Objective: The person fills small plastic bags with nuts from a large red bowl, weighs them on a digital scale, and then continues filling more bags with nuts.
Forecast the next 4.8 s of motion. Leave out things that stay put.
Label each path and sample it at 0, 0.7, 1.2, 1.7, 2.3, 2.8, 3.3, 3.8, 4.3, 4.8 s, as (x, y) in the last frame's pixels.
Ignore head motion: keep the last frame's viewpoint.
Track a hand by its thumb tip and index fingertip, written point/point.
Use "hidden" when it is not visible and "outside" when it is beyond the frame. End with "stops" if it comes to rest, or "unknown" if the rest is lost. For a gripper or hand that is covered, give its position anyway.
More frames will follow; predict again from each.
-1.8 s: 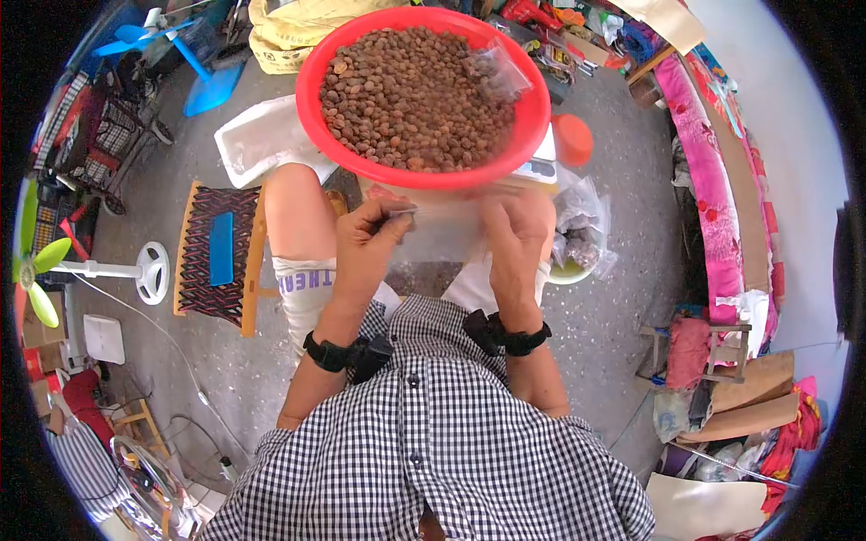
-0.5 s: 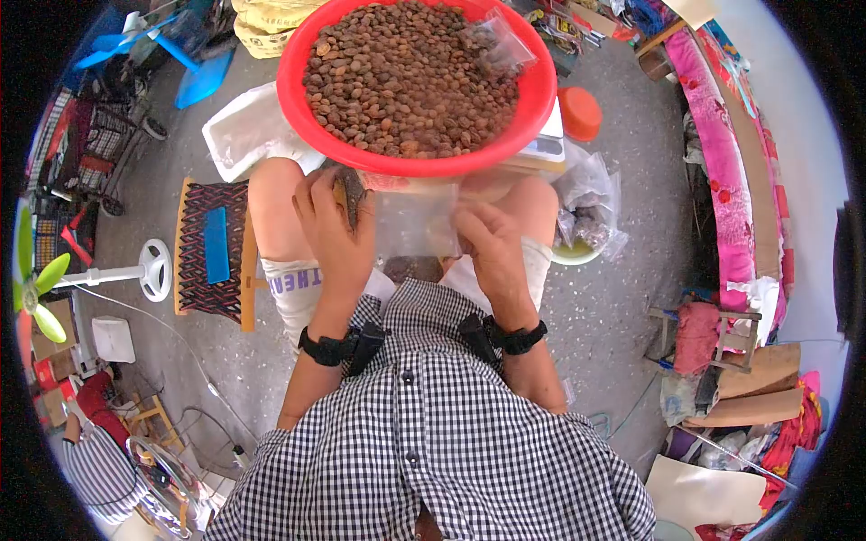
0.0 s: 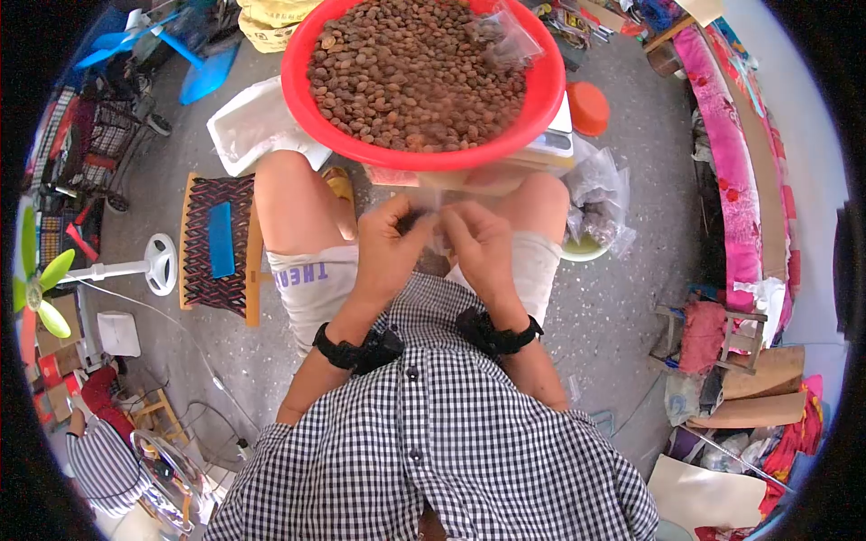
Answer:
small clear plastic bag: (433, 223) (437, 214) (443, 221) (467, 225) (424, 119) (349, 60) (339, 55) (353, 56) (357, 59) (358, 60)
left hand: (435, 217)/(433, 212) (425, 218)/(421, 201) (425, 215)/(425, 208) (458, 248)/(450, 222) (397, 150)/(406, 127) (329, 74)/(337, 60) (325, 69)/(335, 50) (341, 69)/(348, 55) (337, 81)/(345, 73) (341, 83)/(346, 78)
right hand: (444, 213)/(439, 220) (460, 205)/(458, 202) (448, 219)/(452, 203) (469, 207)/(476, 202) (449, 96)/(454, 96) (403, 72)/(398, 67) (408, 73)/(404, 65) (362, 33)/(356, 28) (354, 24)/(356, 21) (332, 30)/(336, 20)

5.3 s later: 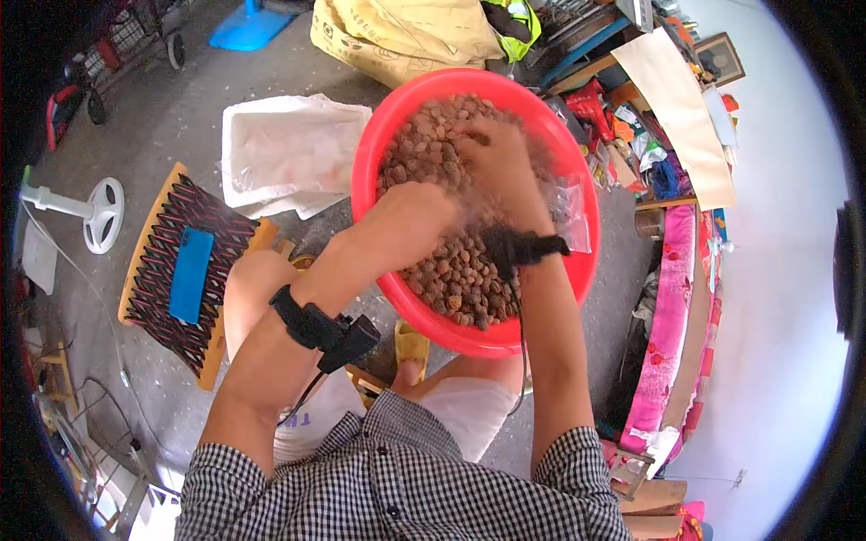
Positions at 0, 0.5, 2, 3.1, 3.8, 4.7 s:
left hand: (437, 222)/(443, 216) (466, 217)/(465, 206) (438, 215)/(446, 209) stops
right hand: (459, 145)/(460, 133) (497, 203)/(494, 186) (464, 210)/(474, 199) (537, 209)/(518, 194) (518, 208)/(505, 186) (503, 207)/(493, 182)

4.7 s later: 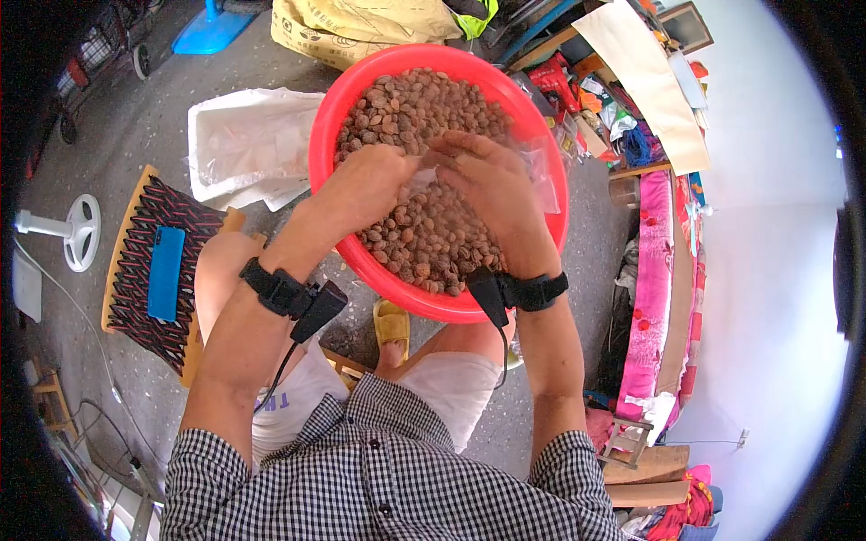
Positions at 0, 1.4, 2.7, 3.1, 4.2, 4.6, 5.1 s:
left hand: (401, 179)/(408, 171) (398, 165)/(381, 165) (411, 182)/(405, 170) (408, 177)/(401, 169) (406, 181)/(402, 167) (403, 180)/(405, 165) (423, 167)/(423, 149)
right hand: (456, 163)/(445, 141) (427, 208)/(426, 186) (456, 139)/(448, 129) (455, 159)/(451, 149) (468, 142)/(455, 145) (433, 208)/(428, 193) (406, 227)/(404, 198)

